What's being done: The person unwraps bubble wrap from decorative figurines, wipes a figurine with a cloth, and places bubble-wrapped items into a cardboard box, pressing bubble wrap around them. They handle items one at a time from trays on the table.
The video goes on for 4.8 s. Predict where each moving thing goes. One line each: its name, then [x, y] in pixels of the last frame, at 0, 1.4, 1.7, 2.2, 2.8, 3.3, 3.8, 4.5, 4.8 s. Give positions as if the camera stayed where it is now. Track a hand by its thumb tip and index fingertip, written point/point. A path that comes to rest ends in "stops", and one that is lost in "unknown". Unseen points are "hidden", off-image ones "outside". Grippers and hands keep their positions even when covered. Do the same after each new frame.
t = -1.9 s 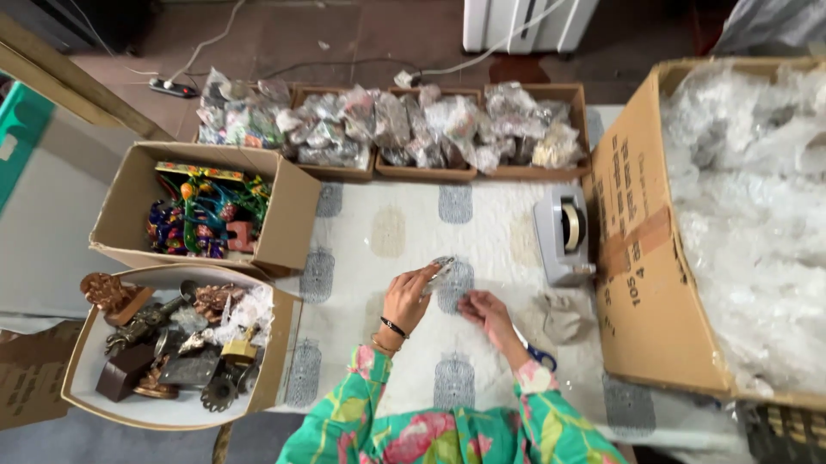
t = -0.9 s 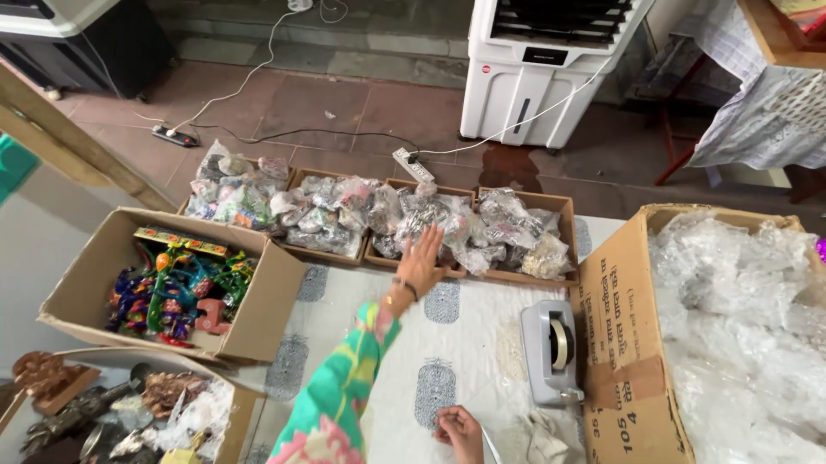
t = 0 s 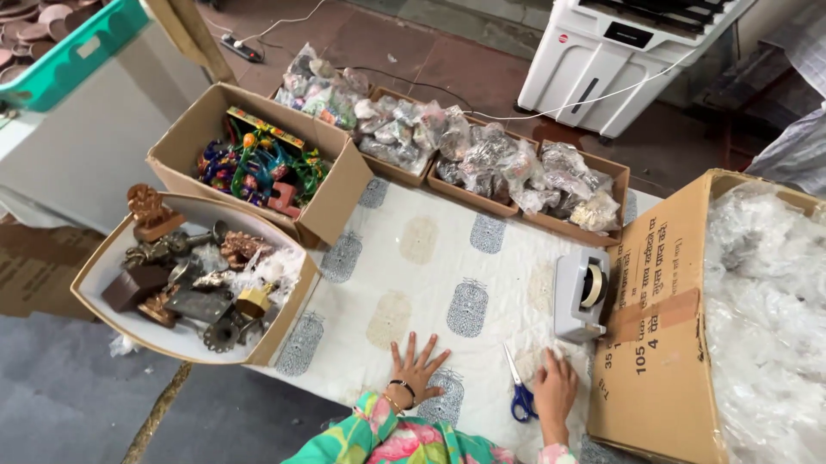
off-white wiping cloth: [550, 362] [457, 300] [450, 291] [451, 289] [451, 290] [453, 299] [484, 333] [491, 345] [505, 334]
bronze figurine with round base: [165, 247] [165, 247] [165, 247] [179, 226] [151, 223] [281, 231] [452, 280] [446, 304] [452, 311]
left hand: [444, 394]/[448, 350] [294, 320]/[294, 317] [220, 239]/[214, 226] [155, 236]/[136, 225] [124, 221]/[124, 219] [242, 228]/[254, 221] [433, 291]/[441, 288] [431, 314]/[425, 288] [439, 323]/[427, 304]
right hand: [544, 367]/[549, 348] [452, 303]/[460, 300] [450, 296]/[455, 285] [454, 292]/[455, 282] [452, 294]/[454, 284] [455, 303]/[456, 292] [486, 336]/[488, 324] [488, 348]/[491, 336] [504, 334]/[511, 323]

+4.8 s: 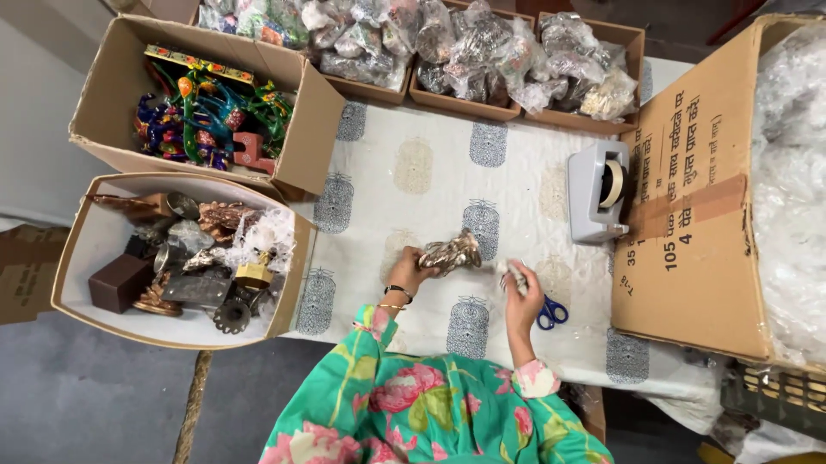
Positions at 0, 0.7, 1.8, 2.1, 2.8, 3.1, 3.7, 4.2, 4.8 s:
off-white wiping cloth: [511, 276] [453, 278] [476, 243] [492, 253] [472, 233] [458, 220] [468, 235] [482, 244] [489, 244]
bronze figurine with round base: [450, 254] [452, 240] [456, 227] [458, 237] [451, 231] [442, 232] [448, 231] [456, 229] [457, 239]
left hand: [440, 272]/[424, 255] [427, 242]/[431, 245] [460, 237]/[457, 223] [454, 235]/[455, 222] [449, 245]/[448, 216] stops
right hand: [509, 274]/[515, 262] [456, 281]/[449, 274] [486, 248]/[486, 233] [492, 255]/[487, 240] [474, 241]/[481, 230] [466, 235]/[472, 223] [473, 238]/[481, 229] [484, 250]/[488, 244] [488, 247]/[495, 236]

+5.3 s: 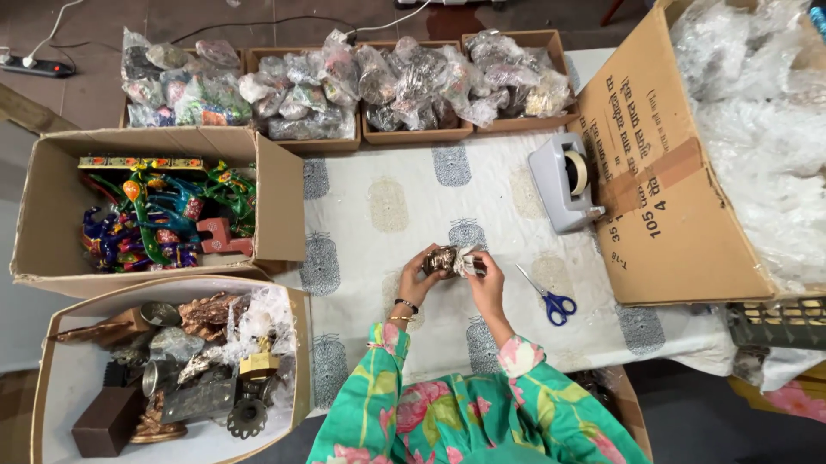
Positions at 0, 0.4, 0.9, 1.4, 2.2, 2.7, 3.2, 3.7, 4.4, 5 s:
off-white wiping cloth: [466, 263] [445, 266] [442, 268] [446, 265] [450, 276] [444, 272] [442, 268] [444, 268] [478, 258] [465, 249]
left hand: [446, 275]/[437, 245] [441, 275]/[437, 245] [436, 276]/[437, 245] [421, 278]/[437, 245] [431, 279]/[437, 245] [432, 277]/[437, 243] [436, 277]/[441, 246] [430, 274]/[437, 245] [430, 278]/[438, 248] [426, 280]/[436, 248]
right hand: [465, 267]/[468, 255] [453, 274]/[448, 261] [444, 277]/[438, 265] [444, 281]/[442, 274] [447, 294]/[443, 287] [449, 283]/[446, 278] [460, 277]/[455, 271] [462, 278]/[456, 269] [484, 270]/[482, 258] [467, 264]/[468, 259]

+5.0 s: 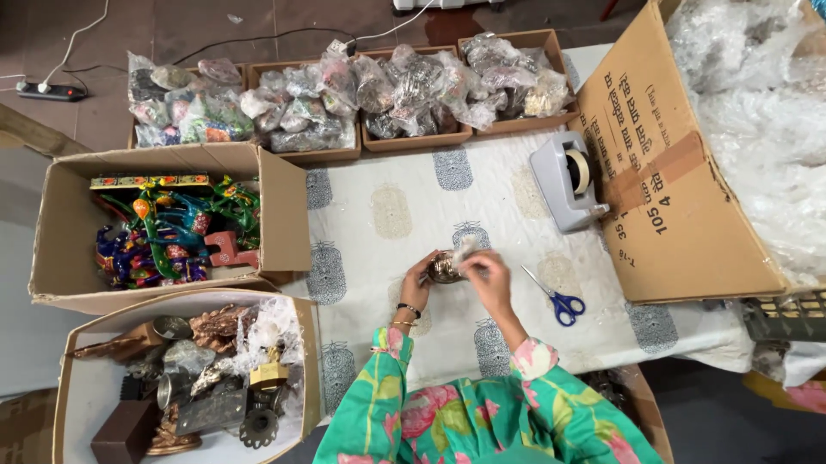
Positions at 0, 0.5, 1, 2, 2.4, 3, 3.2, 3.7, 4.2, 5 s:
off-white wiping cloth: [466, 251] [442, 266] [433, 277] [470, 265] [469, 252] [444, 277] [449, 279] [461, 258] [459, 263] [485, 247]
right hand: [468, 267]/[469, 261] [444, 284]/[438, 271] [437, 286]/[431, 281] [476, 266]/[473, 254] [477, 269]/[478, 258] [444, 302]/[435, 291] [457, 299]/[447, 288] [461, 267]/[465, 250] [461, 276]/[466, 270] [486, 264]/[487, 255]

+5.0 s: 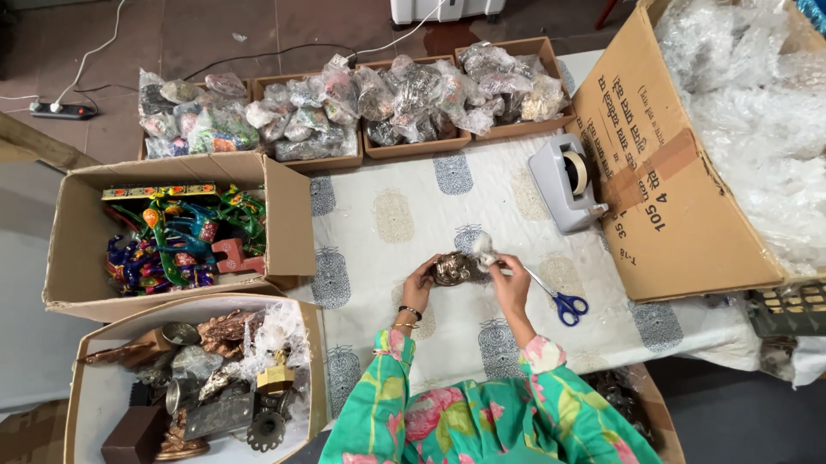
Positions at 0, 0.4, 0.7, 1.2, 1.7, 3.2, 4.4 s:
off-white wiping cloth: [484, 251] [473, 267] [468, 268] [468, 262] [472, 259] [469, 273] [503, 267]
left hand: [431, 282]/[438, 256] [430, 282]/[437, 256] [430, 283]/[438, 257] [429, 282]/[437, 256] [430, 282]/[438, 256] [452, 283]/[441, 253] [426, 271]/[417, 278]
right hand: [485, 268]/[486, 259] [475, 284]/[472, 274] [468, 270]/[470, 259] [471, 268]/[474, 258] [472, 266]/[472, 254] [469, 296]/[472, 279] [496, 267]/[499, 257]

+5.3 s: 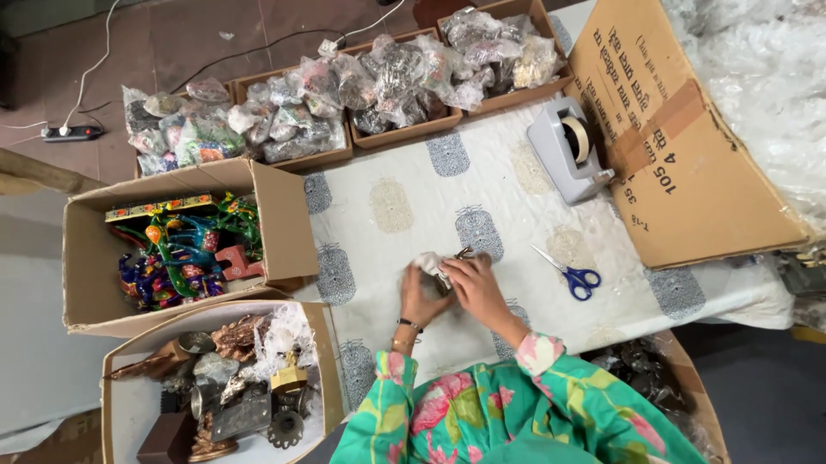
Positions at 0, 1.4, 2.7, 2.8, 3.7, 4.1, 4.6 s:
off-white wiping cloth: [430, 266] [461, 251] [434, 258] [438, 254] [447, 257] [433, 273] [485, 287]
right hand: [460, 278]/[447, 261] [470, 259]/[464, 248] [461, 271]/[447, 258] [463, 265]/[449, 253] [463, 261]/[454, 252] [455, 289]/[444, 277] [496, 292]/[485, 283]

